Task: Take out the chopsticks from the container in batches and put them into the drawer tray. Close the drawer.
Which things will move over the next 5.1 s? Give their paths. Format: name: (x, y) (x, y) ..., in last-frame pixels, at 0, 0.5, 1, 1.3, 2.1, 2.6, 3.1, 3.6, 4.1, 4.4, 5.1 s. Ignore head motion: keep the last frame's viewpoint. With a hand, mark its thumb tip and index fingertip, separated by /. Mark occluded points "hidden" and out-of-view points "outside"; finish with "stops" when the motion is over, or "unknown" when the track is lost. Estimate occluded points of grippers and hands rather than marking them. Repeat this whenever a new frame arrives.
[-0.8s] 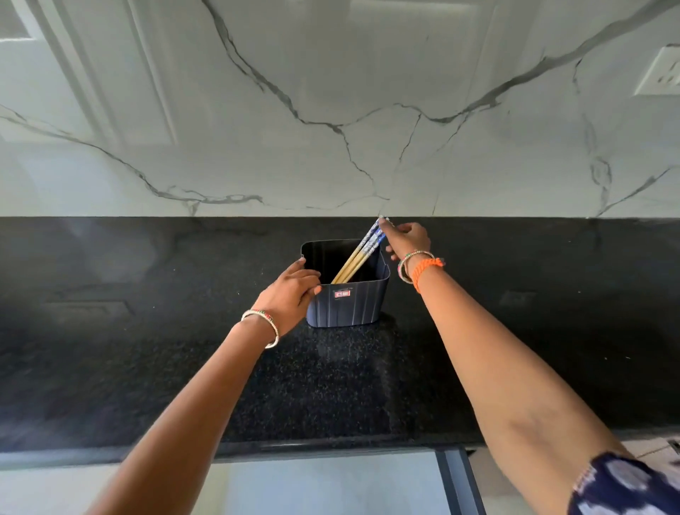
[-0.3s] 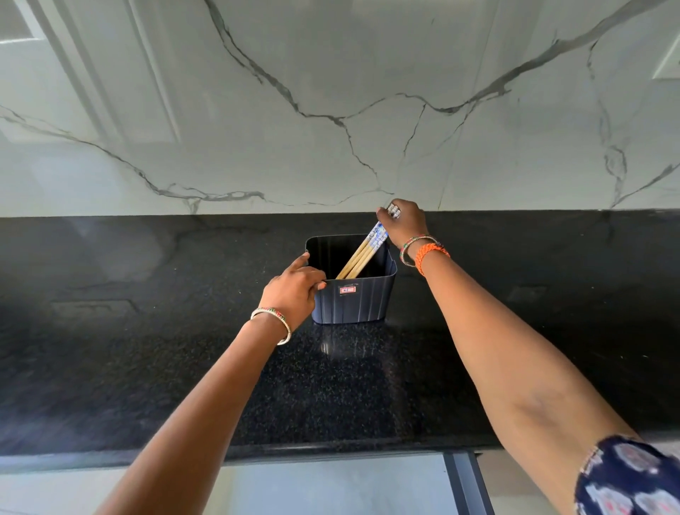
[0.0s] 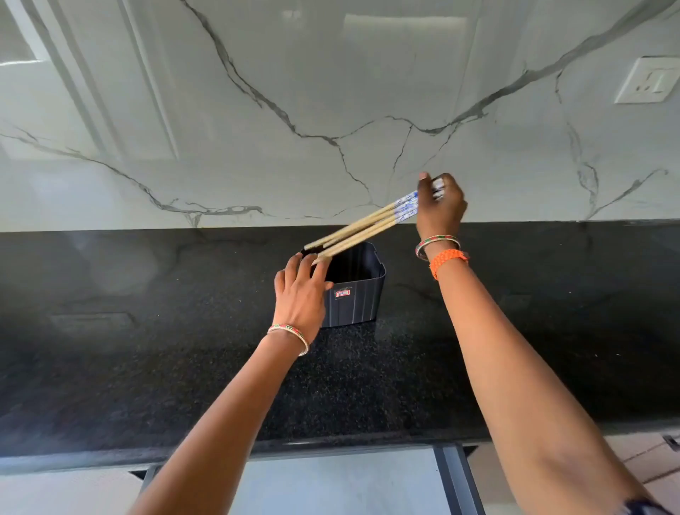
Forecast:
bunch of wooden chopsticks with blue-white ends: (374, 221) (362, 332) outside outside outside hidden hidden hidden hidden hidden hidden
kitchen drawer with dark frame: (319, 485) (319, 485) (319, 485) (319, 485) (319, 485) (319, 485) (319, 485) (319, 485) (319, 485) (319, 485) outside
left hand: (325, 279)/(324, 253) (326, 311)/(332, 286) outside outside outside outside outside outside outside outside outside
right hand: (423, 176)/(423, 194) (465, 309)/(459, 344) outside outside outside outside outside outside outside outside outside

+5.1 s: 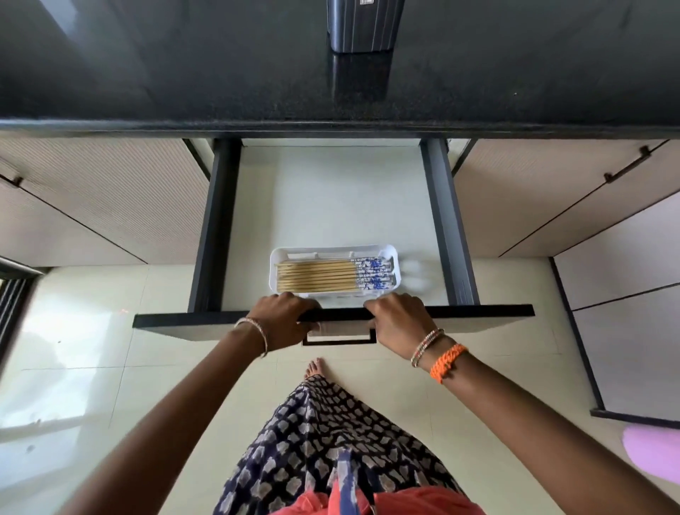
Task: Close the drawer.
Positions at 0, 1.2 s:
kitchen drawer with dark frame: (334, 231) (329, 149)
left hand: (316, 323)/(320, 310) (295, 130)/(302, 112)
right hand: (373, 316)/(376, 318) (367, 147)/(365, 113)

